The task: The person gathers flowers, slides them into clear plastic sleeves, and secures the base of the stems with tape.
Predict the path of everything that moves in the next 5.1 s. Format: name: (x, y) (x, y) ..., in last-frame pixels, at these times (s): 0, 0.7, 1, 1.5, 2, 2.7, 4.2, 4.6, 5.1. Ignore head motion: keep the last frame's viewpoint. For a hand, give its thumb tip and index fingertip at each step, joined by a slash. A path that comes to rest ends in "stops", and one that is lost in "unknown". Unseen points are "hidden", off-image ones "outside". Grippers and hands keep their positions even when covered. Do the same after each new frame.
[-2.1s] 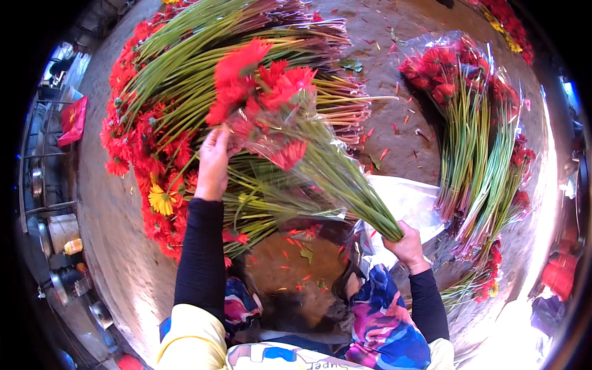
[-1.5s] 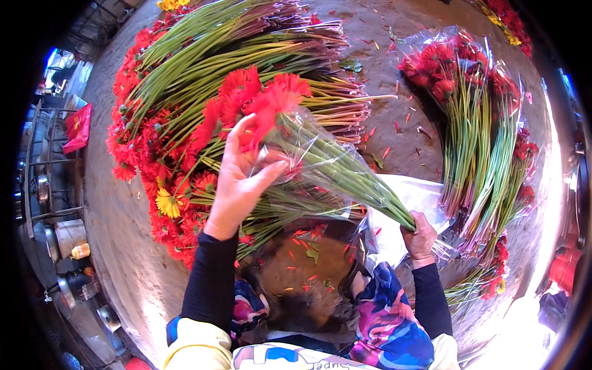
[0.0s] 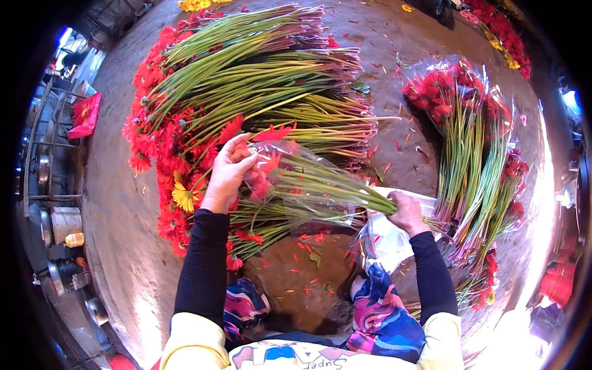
bunch of red gerberas: (310, 178) (291, 171) (271, 155) (270, 142) (265, 164) (176, 177) (234, 216) (259, 216) (264, 196)
clear plastic sleeve: (301, 178) (268, 174) (246, 166) (246, 149) (220, 170) (171, 167) (203, 236) (223, 244) (258, 161)
left hand: (254, 156)/(245, 137) (214, 168)/(209, 160) (185, 196)/(193, 193) (213, 199)/(215, 184) (141, 183)/(147, 178) (190, 199)/(190, 182) (214, 229)/(245, 207) (228, 235)/(264, 218) (275, 246)/(277, 220)
right hand: (387, 208)/(390, 198) (354, 223)/(354, 213) (348, 219)/(354, 217) (349, 226)/(347, 228) (339, 234)/(338, 220) (249, 261)/(250, 227) (220, 330)/(210, 328) (142, 337)/(137, 322) (77, 166)/(80, 57)

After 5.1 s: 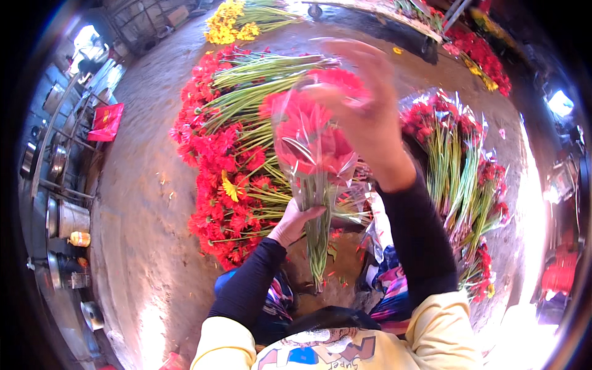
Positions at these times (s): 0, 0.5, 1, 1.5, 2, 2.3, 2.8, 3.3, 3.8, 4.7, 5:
bunch of red gerberas: (314, 176) (246, 168) (326, 163) (350, 170) (349, 178) (346, 175) (348, 181) (345, 172) (343, 164) (335, 170) (337, 168)
clear plastic sleeve: (313, 153) (220, 152) (313, 148) (349, 152) (348, 157) (343, 148) (345, 154) (332, 153) stops
left hand: (321, 210)/(321, 195) (251, 165)/(267, 156) (313, 172)/(305, 167) (344, 134)/(334, 128) (342, 128)/(342, 130) (330, 109)/(332, 115) (315, 117)/(319, 115) (318, 143)/(303, 138) (350, 180)/(350, 174) (344, 193)/(348, 185) (344, 196)/(346, 177)
right hand: (316, 95)/(331, 69) (315, 222)/(304, 189) (370, 215)/(374, 204) (381, 218)/(387, 208) (385, 222)/(387, 208) (385, 222)/(387, 209) (386, 227)/(389, 215) (383, 219)/(390, 209) (392, 168)/(391, 163) (362, 128)/(364, 126) (366, 132)/(365, 127)

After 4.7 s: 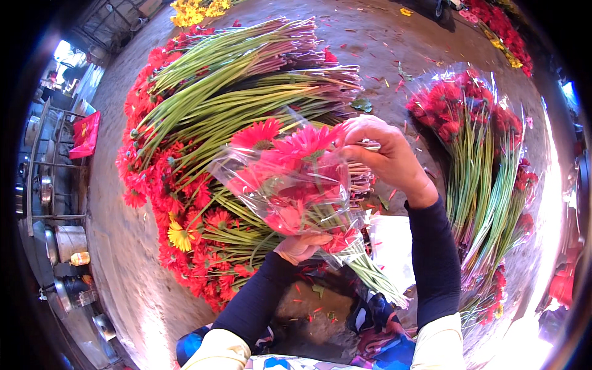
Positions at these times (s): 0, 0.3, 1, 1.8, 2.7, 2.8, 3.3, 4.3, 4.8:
bunch of red gerberas: (310, 203) (313, 201) (314, 203) (312, 215) (310, 209) (314, 209) (319, 208) (381, 127) (503, 188)
clear plastic sleeve: (291, 185) (295, 187) (299, 188) (293, 200) (288, 198) (287, 200) (296, 195) (412, 88) (505, 144)
left hand: (323, 240)/(329, 227) (322, 246)/(327, 215) (319, 249)/(327, 216) (325, 257)/(333, 223) (329, 246)/(337, 228) (336, 247)/(344, 227) (337, 246)/(346, 227) (439, 203)/(430, 183) (477, 278)/(485, 246)
right hand: (344, 152)/(349, 145) (350, 166)/(350, 151) (356, 177)/(363, 156) (338, 155)/(347, 137) (242, 164)/(247, 129) (264, 172)/(273, 151) (249, 132)/(242, 123) (410, 268)/(422, 258) (494, 249)/(512, 246)

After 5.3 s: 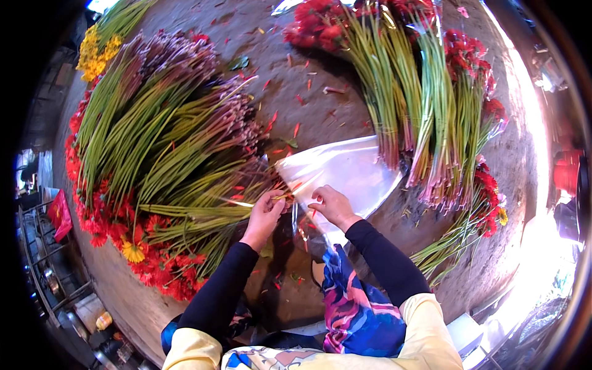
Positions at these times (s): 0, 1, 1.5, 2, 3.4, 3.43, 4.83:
bunch of red gerberas: hidden hidden hidden hidden (98, 163) (92, 160) (239, 197)
clear plastic sleeve: (310, 213) (293, 208) (259, 202) (181, 179) (194, 123) (201, 123) (344, 140)
left hand: (284, 198)/(285, 192) (289, 218)/(282, 200) (278, 215)/(249, 179) (170, 186)/(162, 178) (110, 168)/(98, 137) (104, 167)/(90, 135) (278, 188)/(272, 165)
right hand: (312, 205)/(316, 200) (302, 204)/(297, 205) (282, 177)/(285, 183) (177, 145)/(189, 141) (195, 64)/(202, 62) (204, 59)/(211, 58) (355, 127)/(357, 119)

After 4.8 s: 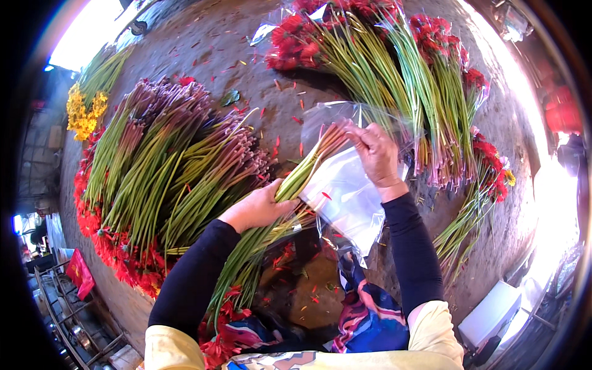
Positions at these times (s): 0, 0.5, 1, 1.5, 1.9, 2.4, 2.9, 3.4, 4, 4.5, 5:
bunch of red gerberas: (264, 222) (260, 196) (274, 175) (272, 170) (271, 170) (283, 172) (301, 181) (283, 180) (288, 176) (295, 172) (289, 172)
clear plastic sleeve: (347, 148) (280, 94) (224, 103) (209, 95) (206, 92) (271, 124) (291, 157) (275, 143) (281, 143) (284, 148) (280, 160)
left hand: (298, 205)/(287, 186) (279, 152)/(284, 160) (248, 156)/(246, 155) (190, 113)/(161, 123) (185, 118)/(156, 125) (254, 195)/(253, 186) (240, 197)/(232, 180) (286, 180)/(282, 165) (292, 170)/(286, 163) (279, 205)/(279, 195) (267, 212)/(256, 185)
right hand: (354, 134)/(354, 126) (287, 174)/(283, 159) (273, 219)/(272, 204) (275, 222)/(273, 201) (274, 223)/(272, 206) (278, 200)/(277, 192) (285, 164)/(288, 163) (290, 175)/(291, 158) (304, 228)/(301, 201) (313, 213)/(304, 191) (298, 211)/(311, 172)

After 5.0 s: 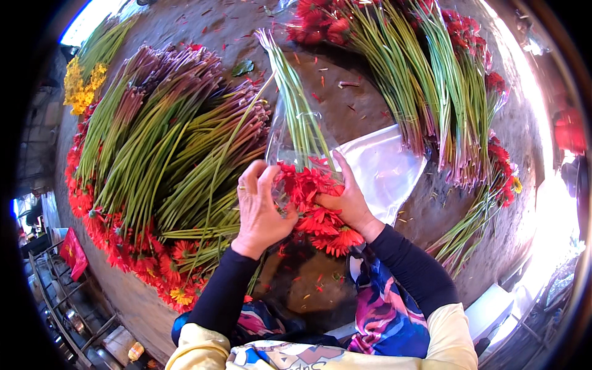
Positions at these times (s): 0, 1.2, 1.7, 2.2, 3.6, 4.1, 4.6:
bunch of red gerberas: (308, 153) (304, 151) (298, 153) (294, 154) (171, 123) (230, 140) (443, 54)
clear plastic sleeve: (301, 139) (308, 179) (302, 183) (302, 177) (132, 91) (189, 102) outside
left hand: (282, 197)/(274, 166) (292, 239)/(286, 236) (284, 183)/(301, 179) (276, 185)/(287, 179) (182, 224)/(177, 178) (220, 143)/(240, 120) (437, 148)/(417, 125)
right hand: (317, 197)/(331, 155) (316, 183)/(322, 152) (301, 183)/(325, 146) (369, 243)/(384, 199) (244, 182)/(241, 156) (340, 245)/(335, 202) (445, 162)/(457, 149)

